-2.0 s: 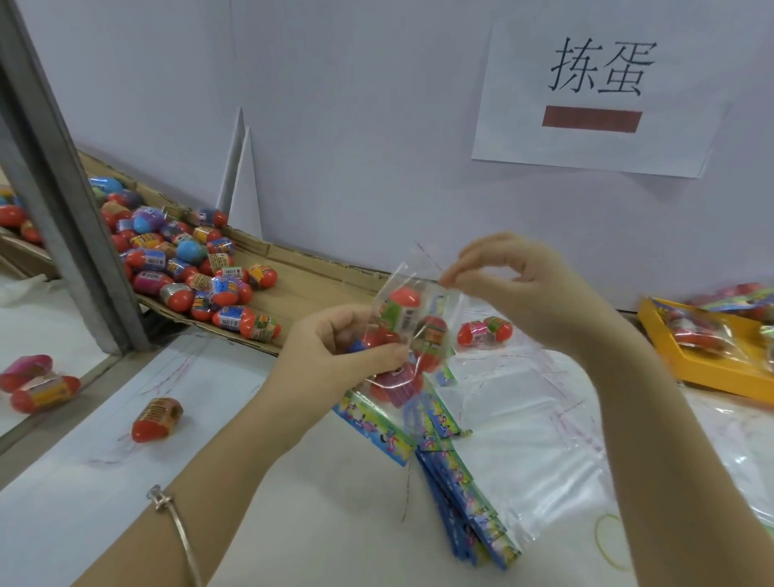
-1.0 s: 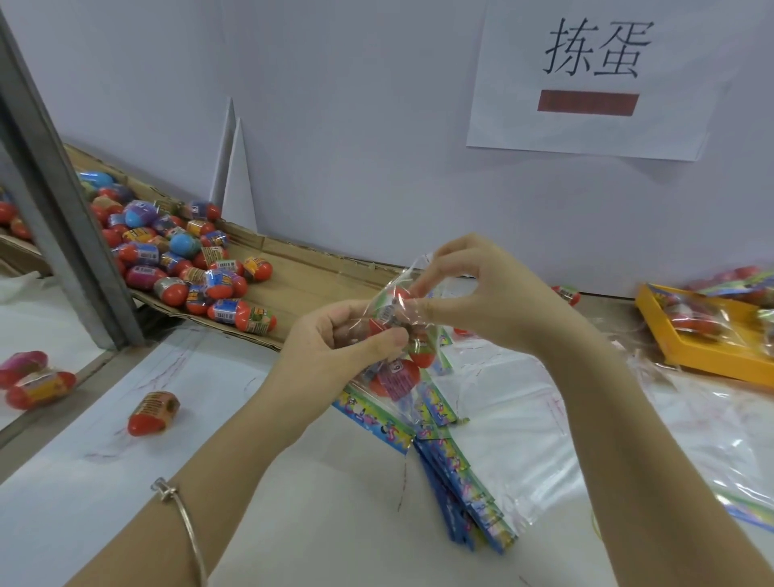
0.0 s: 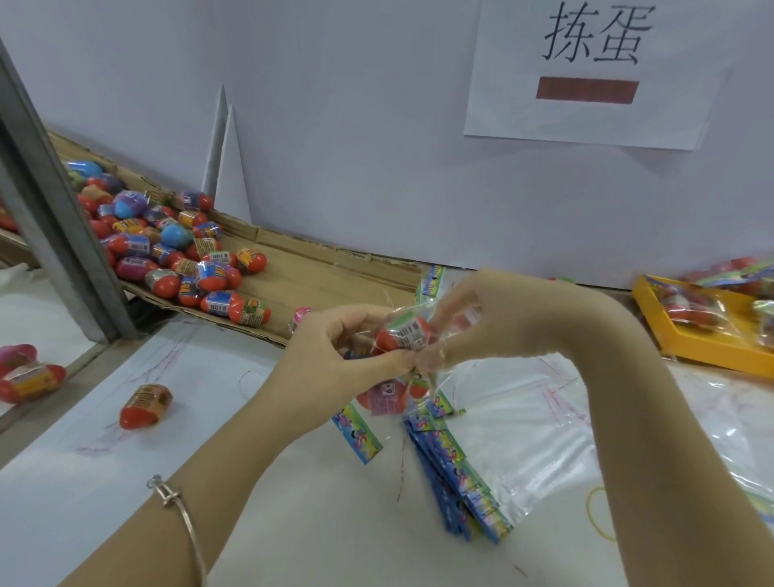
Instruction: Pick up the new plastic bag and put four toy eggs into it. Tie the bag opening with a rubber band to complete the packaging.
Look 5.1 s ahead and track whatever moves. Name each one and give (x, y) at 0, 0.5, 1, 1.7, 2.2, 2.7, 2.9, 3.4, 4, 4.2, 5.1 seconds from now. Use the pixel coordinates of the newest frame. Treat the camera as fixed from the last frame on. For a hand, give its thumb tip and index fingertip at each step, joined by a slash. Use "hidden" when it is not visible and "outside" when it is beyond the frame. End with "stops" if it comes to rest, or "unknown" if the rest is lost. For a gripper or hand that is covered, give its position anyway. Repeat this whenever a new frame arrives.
clear bag of four toy eggs: (393, 363) (392, 336) (373, 308) (352, 306) (352, 304) (388, 357) (412, 375) (427, 422) (444, 439) (446, 439) (380, 384)
left hand: (422, 358)/(423, 322) (405, 337)/(402, 301) (370, 301)/(364, 273) (361, 290)/(360, 282) (365, 292)/(361, 279) (357, 289)/(377, 280) (390, 316)/(396, 302) (439, 342)/(439, 287) (449, 354)/(460, 314) (449, 349)/(455, 317) (360, 315)/(356, 304)
right hand: (405, 370)/(416, 356) (408, 322)/(409, 300) (421, 285)/(422, 218) (375, 329)/(369, 290) (370, 322)/(372, 315) (426, 300)/(422, 293) (446, 308)/(438, 284) (439, 308)/(430, 301) (470, 309)/(471, 320) (472, 308)/(475, 316) (570, 349)/(542, 340)

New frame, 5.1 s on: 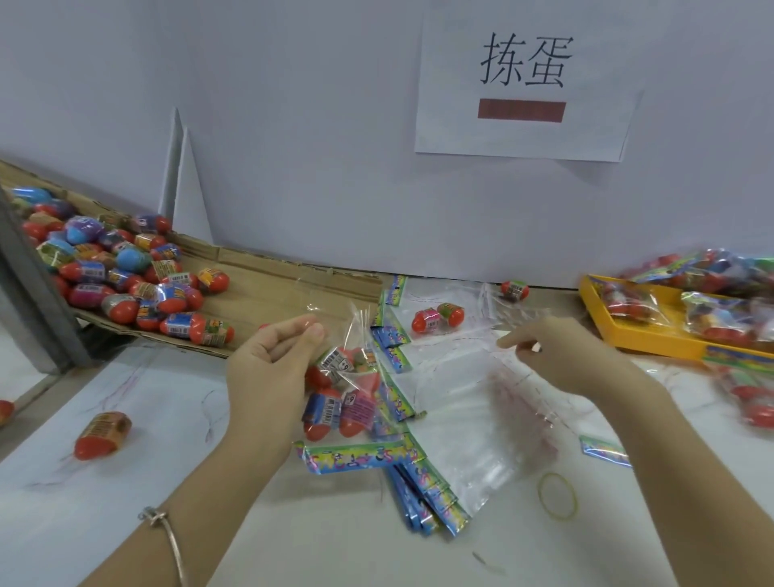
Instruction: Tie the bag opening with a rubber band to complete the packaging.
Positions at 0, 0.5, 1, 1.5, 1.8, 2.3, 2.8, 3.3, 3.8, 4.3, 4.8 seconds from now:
clear bag of four toy eggs: (342, 393) (365, 380) (447, 406) (440, 425) (448, 418) (447, 432) (440, 440) (454, 427) (459, 434) (460, 437) (451, 435)
left hand: (320, 327)/(315, 317) (341, 326)/(340, 307) (421, 362)/(420, 351) (418, 378)/(415, 371) (406, 373)/(415, 376) (413, 380)/(417, 380) (408, 383)/(405, 375) (406, 376)/(402, 362) (413, 395)/(427, 381) (413, 400)/(431, 395) (399, 395)/(418, 419)
right hand: (521, 347)/(497, 341) (428, 344)/(419, 310) (472, 357)/(453, 362) (469, 381)/(461, 385) (487, 385)/(485, 382) (487, 387)/(477, 383) (485, 381)/(459, 367) (486, 379)/(482, 376) (499, 385)/(486, 365) (499, 392)/(505, 390) (513, 390)/(495, 395)

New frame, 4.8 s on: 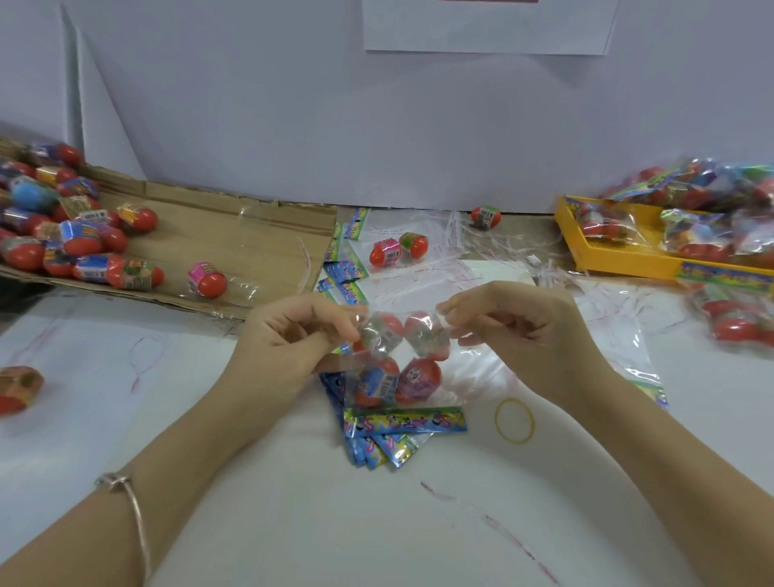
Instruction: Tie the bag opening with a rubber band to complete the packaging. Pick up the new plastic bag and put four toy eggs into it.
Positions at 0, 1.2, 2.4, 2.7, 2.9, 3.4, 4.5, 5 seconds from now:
clear bag of four toy eggs: (399, 367) (402, 387) hidden hidden hidden hidden hidden hidden
clear plastic bag with colorful header: hidden hidden hidden hidden (408, 361) (382, 301) (358, 287) (388, 147)
clear plastic bag with colorful header: hidden hidden hidden hidden (409, 372) (385, 317) (345, 334) (344, 365)
left hand: (346, 329)/(356, 351) (391, 365)/(352, 365) unknown
right hand: (469, 316)/(448, 322) (456, 336)/(444, 342) unknown

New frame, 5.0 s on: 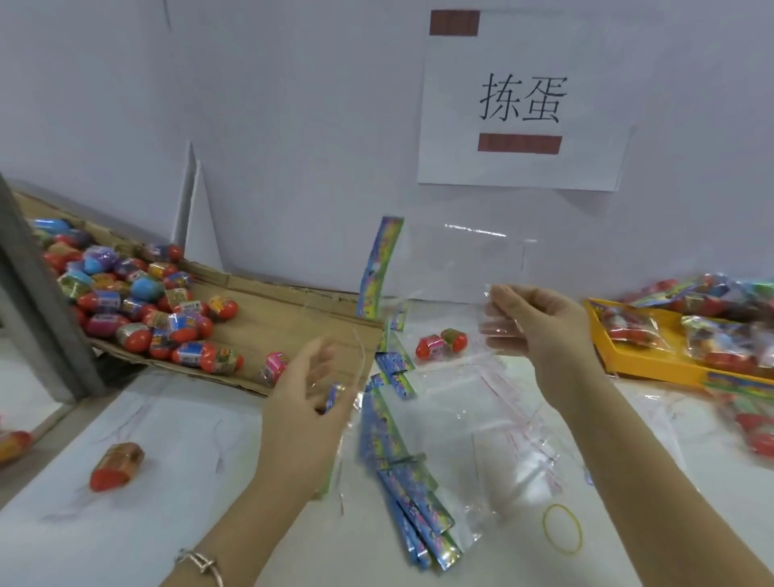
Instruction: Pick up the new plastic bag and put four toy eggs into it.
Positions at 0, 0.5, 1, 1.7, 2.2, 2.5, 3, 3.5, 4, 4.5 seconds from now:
clear plastic bag with colorful header: (445, 272) (397, 344) (316, 321) (262, 345) (198, 322) (229, 316) (367, 329) (315, 336) (298, 350) (330, 365)
clear plastic bag with colorful header: (393, 454) hidden hidden (440, 474) stops
red toy egg with pink wrapper: (276, 367) (276, 367) hidden hidden (269, 370) (336, 336) (463, 266) (446, 295) (431, 314) (397, 341)
left hand: (356, 383)/(343, 337) (445, 418)/(426, 339) (299, 332)/(322, 324) (247, 340)/(251, 345) (172, 329)/(187, 321) (230, 319)/(226, 311) (366, 355)/(349, 368) (336, 351)/(335, 363) (339, 353)/(347, 361) (373, 378)/(372, 399)
right hand: (492, 288)/(489, 293) (419, 340)/(422, 352) (341, 416)/(313, 367) (435, 294)/(398, 310) (269, 375)/(267, 351) (320, 352)/(329, 322) (445, 267)/(440, 245) (467, 263)/(419, 306) (439, 289)/(401, 333) (400, 315)/(369, 355)

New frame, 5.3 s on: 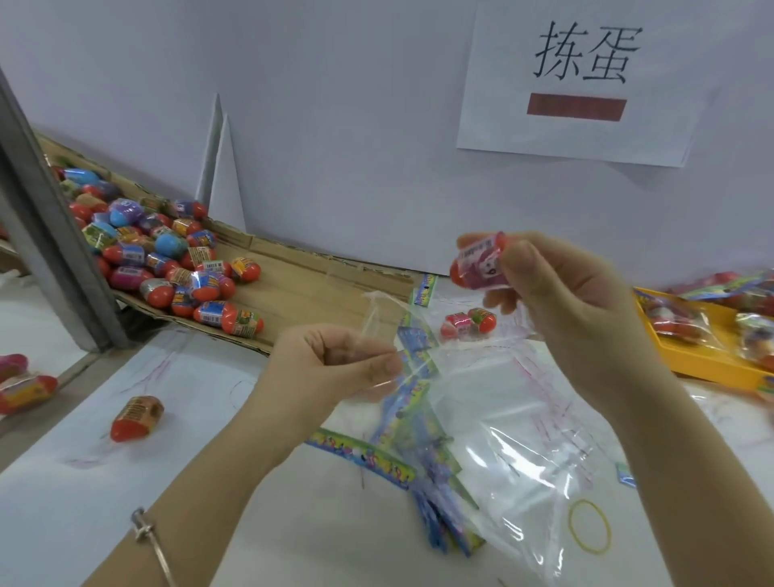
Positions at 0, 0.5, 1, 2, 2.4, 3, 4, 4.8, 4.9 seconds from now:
clear plastic bag with colorful header: (377, 393) (374, 398) (388, 394) (360, 378) (389, 345) (378, 358) (370, 345) (364, 342) (364, 336)
red toy egg with pink wrapper: (481, 261) (421, 298) (397, 340) (359, 398) (379, 341) (377, 328) (359, 328) (353, 321) (354, 321)
red toy egg with pink wrapper: (457, 326) (457, 326) (457, 326) (457, 326) hidden hidden (453, 328) (433, 293) (438, 272)
left hand: (399, 370)/(401, 356) (411, 370)/(414, 312) (420, 365)/(415, 294) (374, 311)/(383, 304) (403, 382)/(391, 336) (383, 352)/(383, 333) (364, 340)/(376, 328) (360, 329)/(366, 316) (361, 329)/(367, 313)
right hand: (495, 247)/(463, 254) (434, 289)/(418, 284) (400, 312)/(419, 323) (361, 391)/(363, 405) (423, 337)/(410, 339) (431, 341)/(392, 329) (461, 339)/(447, 315) (435, 303)/(443, 273) (441, 274)/(455, 254)

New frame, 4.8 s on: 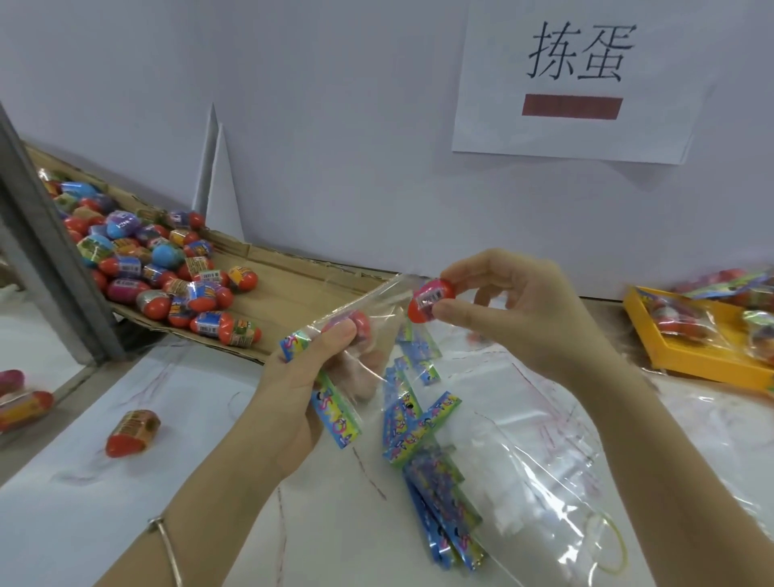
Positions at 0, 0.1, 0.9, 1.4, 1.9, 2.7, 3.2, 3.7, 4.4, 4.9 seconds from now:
red toy egg with pink wrapper: (348, 329) (350, 329) (335, 319) (349, 327) (355, 327) (337, 330) (357, 319) (372, 312) (372, 320) (359, 331)
red toy egg with pink wrapper: (431, 299) (434, 277) (435, 299) (413, 306) (416, 321) (370, 359) (387, 348) (383, 347) (374, 359) (370, 364)
left hand: (355, 338)/(362, 324) (357, 338)/(364, 320) (344, 327)/(351, 313) (359, 335)/(366, 324) (363, 332)/(375, 318) (359, 332)/(362, 324) (372, 344)/(378, 332) (373, 341)/(379, 329) (345, 346)/(327, 355) (360, 326)/(378, 321)
right hand: (431, 309)/(439, 279) (437, 280)/(450, 259) (433, 305)/(438, 276) (418, 305)/(427, 291) (426, 338)/(429, 302) (436, 327)/(394, 341) (421, 335)/(402, 341) (416, 356)/(407, 348) (401, 359)/(380, 337) (388, 340)/(380, 303)

